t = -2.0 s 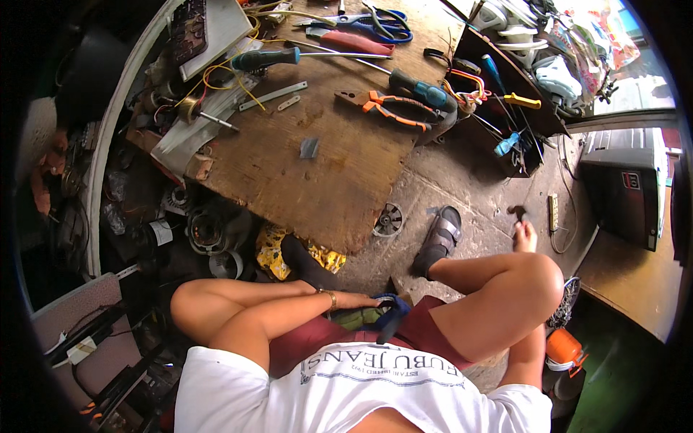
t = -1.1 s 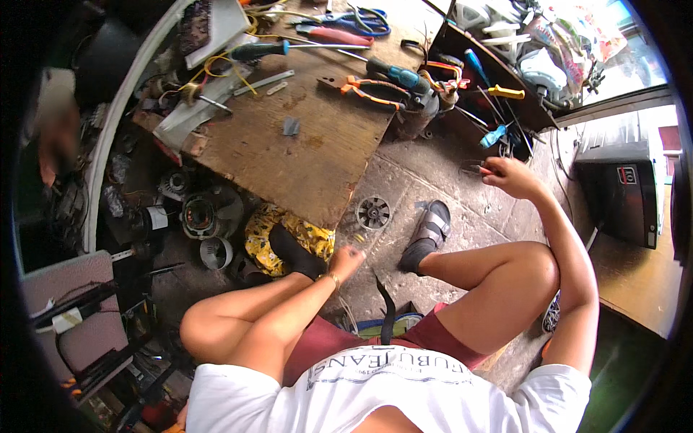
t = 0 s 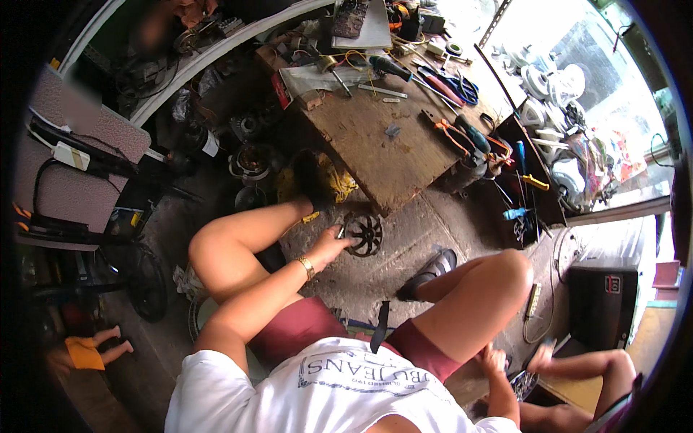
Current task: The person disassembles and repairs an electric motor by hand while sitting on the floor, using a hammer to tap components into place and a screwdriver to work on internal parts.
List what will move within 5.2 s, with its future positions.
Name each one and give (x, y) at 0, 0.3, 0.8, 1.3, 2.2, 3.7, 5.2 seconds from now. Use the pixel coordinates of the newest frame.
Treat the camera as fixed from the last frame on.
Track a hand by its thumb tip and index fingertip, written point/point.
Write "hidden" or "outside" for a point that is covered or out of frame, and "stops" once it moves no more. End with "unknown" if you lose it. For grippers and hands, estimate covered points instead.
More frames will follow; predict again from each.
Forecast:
claw hammer with red handle: (497, 359) (568, 297) (562, 199) (430, 232) (420, 249) (398, 234) (439, 235)
round spoked metal motor end cover: (362, 234) (334, 220) (319, 203) (353, 236) (370, 241) (370, 238) (370, 246)
small wooden board: (468, 381) (518, 337) (484, 245) (369, 247) (368, 244) (402, 247) (402, 247)
metal punch rod with yellow-black end: (340, 232) (308, 217) (291, 219) (328, 228) (357, 221) (355, 215) hidden
left hand: (353, 240)/(351, 233) (321, 230)/(321, 222) (305, 216)/(303, 214) (339, 240)/(332, 234) (370, 236)/(354, 220) (356, 224)/(354, 213) (362, 210)/(361, 207)
right hand: (474, 357)/(489, 346) (562, 302)/(571, 296) (541, 187)/(550, 177) (421, 227)/(427, 233) (418, 242)/(418, 244) (386, 238)/(396, 235) (428, 223)/(428, 226)

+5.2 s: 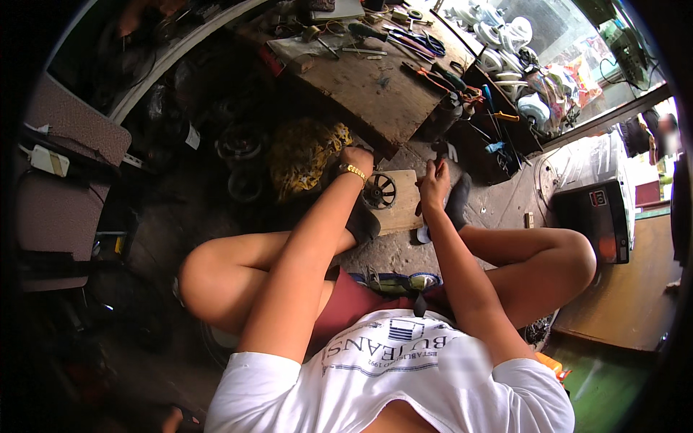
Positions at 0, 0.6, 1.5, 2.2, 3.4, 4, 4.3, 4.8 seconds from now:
claw hammer with red handle: (437, 168) (457, 159) (461, 169) (466, 171) (428, 174) (466, 153) (471, 128) (455, 139)
metal punch rod with yellow-black end: hidden hidden (373, 172) (386, 157) (394, 175) (394, 172) (372, 167) (371, 167)
left hand: (356, 167)/(354, 165) (367, 166)/(367, 160) (369, 178)/(363, 165) (388, 166)/(389, 162) (394, 182)/(392, 176) (392, 182)/(386, 174) (381, 175)/(377, 167) (380, 175)/(375, 172)
right hand: (425, 159)/(425, 163) (466, 139)/(460, 140) (462, 162)/(452, 159) (468, 164)/(457, 159) (428, 177)/(431, 173) (455, 161)/(450, 163) (467, 132)/(457, 132) (453, 142)/(444, 145)

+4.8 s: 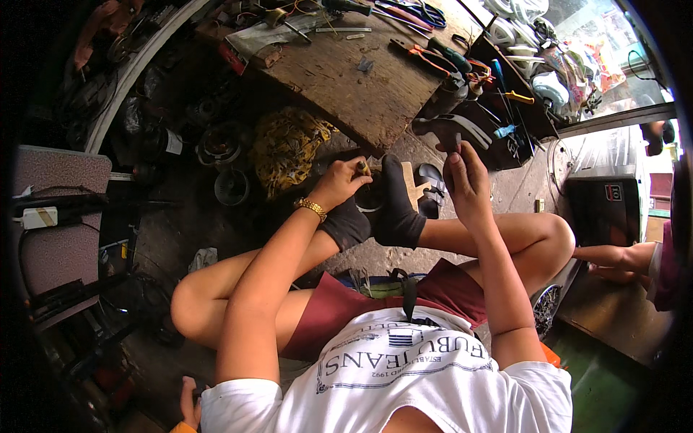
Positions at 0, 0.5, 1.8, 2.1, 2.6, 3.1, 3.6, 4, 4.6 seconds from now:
claw hammer with red handle: (456, 147) (433, 146) (382, 117) (403, 134) (373, 123) (393, 139) (368, 157) (377, 160) (399, 163)
metal punch rod with yellow-black end: (361, 168) (355, 169) (354, 171) (356, 167) (356, 168) (354, 167) (357, 172) (357, 168) (351, 180)
left hand: (371, 177)/(365, 173) (364, 177)/(358, 170) (362, 177)/(356, 173) (364, 173)/(359, 170) (365, 176)/(358, 172) (365, 175)/(358, 169) (367, 180)/(359, 168) (365, 181)/(356, 174) (362, 187)/(353, 180)
right hand: (452, 152)/(441, 153) (428, 156)/(425, 151) (382, 137)/(390, 133) (401, 146)/(407, 145) (377, 142)/(380, 136) (391, 151)/(398, 146) (374, 165)/(382, 157) (379, 173)/(387, 167) (399, 173)/(406, 172)

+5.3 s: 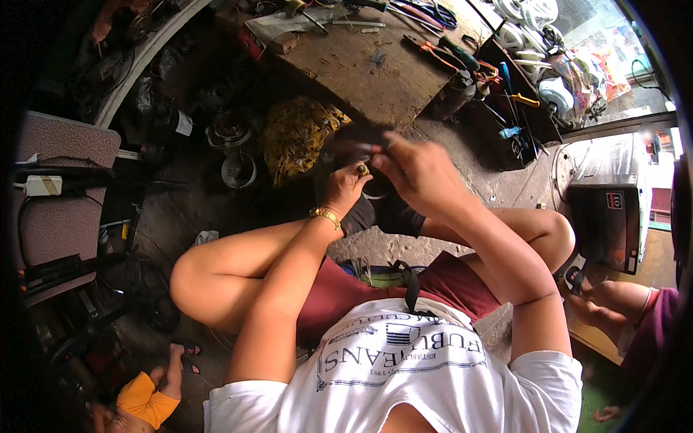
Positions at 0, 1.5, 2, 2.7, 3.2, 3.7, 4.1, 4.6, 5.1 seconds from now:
claw hammer with red handle: (375, 149) (475, 146) (466, 151) (475, 180) (485, 182) (484, 177) (424, 180) (332, 174) (290, 166)
metal punch rod with yellow-black end: (362, 170) (371, 169) (373, 167) (372, 164) (374, 157) (367, 167) (362, 153) (323, 175) (291, 166)
left hand: (371, 175)/(365, 169) (369, 177)/(371, 170) (370, 171)/(371, 163) (371, 163)/(373, 157) (370, 159)/(370, 156) (370, 181)/(361, 164) (373, 164)/(373, 157) (334, 155)/(335, 150) (304, 150)/(307, 151)
right hand: (379, 163)/(388, 154) (470, 147)/(463, 154) (461, 152)/(455, 160) (479, 172)/(466, 176) (488, 174)/(477, 176) (485, 172)/(475, 175) (422, 186)/(424, 176) (365, 190)/(354, 173) (377, 184)/(363, 164)

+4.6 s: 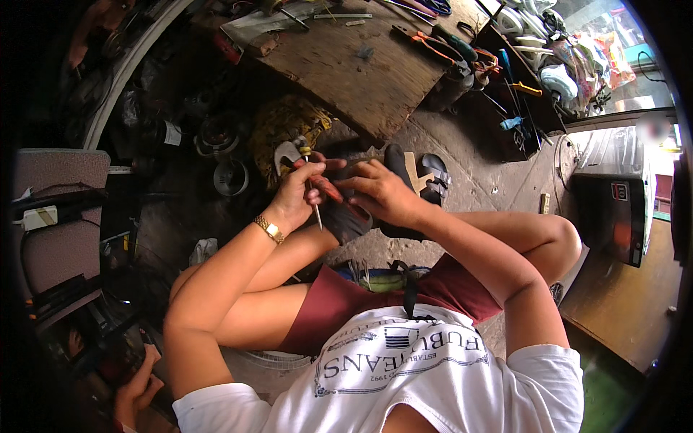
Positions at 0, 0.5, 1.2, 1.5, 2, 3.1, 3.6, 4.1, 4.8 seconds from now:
claw hammer with red handle: (321, 184) (274, 177) (309, 176) (348, 182) (516, 192) (468, 193) (436, 182) (431, 198) (466, 173)
round spoked metal motor end cover: (370, 185) (369, 184) (371, 184) (376, 208) stops
metal punch rod with yellow-black end: (311, 186) (276, 178) (304, 175) (356, 162) (370, 156) (373, 163) (383, 169) (386, 172) (377, 159)
left hand: (320, 165)/(322, 158) (288, 162)/(293, 162) (326, 162)/(325, 164) (363, 170)/(356, 169) (379, 157)/(385, 161) (378, 171)/(379, 167) (384, 178)/(384, 174) (385, 181)/(386, 177) (381, 170)/(381, 165)
right hand: (356, 199)/(344, 182) (371, 185)/(356, 165) (366, 180)/(355, 159) (352, 201)/(347, 170) (497, 191)/(495, 168) (460, 194)/(456, 171) (434, 188)/(433, 173) (430, 196)/(432, 186) (456, 175)/(453, 170)

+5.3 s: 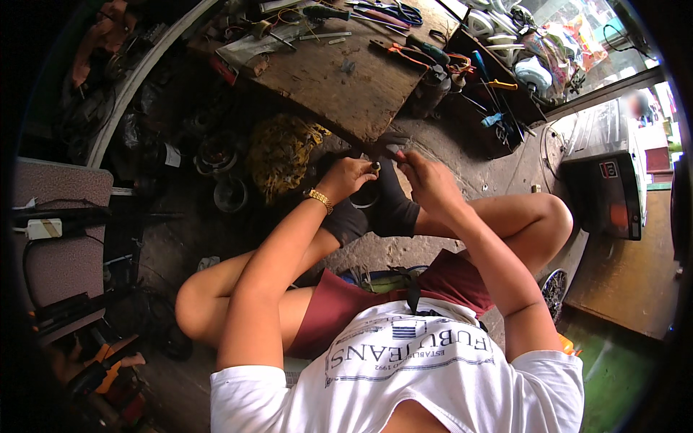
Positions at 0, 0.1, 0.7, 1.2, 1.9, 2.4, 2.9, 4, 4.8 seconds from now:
claw hammer with red handle: (400, 156) (413, 131) (438, 157) (401, 165) (396, 139) (361, 82) stops
round spoked metal motor end cover: (365, 192) (365, 192) (365, 192) (365, 192) (365, 192) (362, 187) (362, 220) (385, 237) (311, 91)
metal punch rod with yellow-black end: (372, 167) (370, 167) (367, 161) (363, 168) (365, 139) (369, 109) (373, 79) stops
left hand: (373, 175)/(373, 171) (371, 176)/(370, 173) (369, 170)/(370, 167) (366, 174)/(369, 172) (381, 148)/(381, 146) (350, 176)/(344, 169) (350, 154)/(344, 146) (363, 204)/(357, 184) (284, 134)/(298, 116)
right hand: (407, 166)/(409, 161) (415, 152)/(415, 144) (437, 166)/(437, 163) (404, 177)/(406, 169) (382, 157)/(392, 145) (362, 86)/(363, 72) (395, 169)/(368, 161) (388, 216)/(388, 178) (343, 10)/(343, 6)

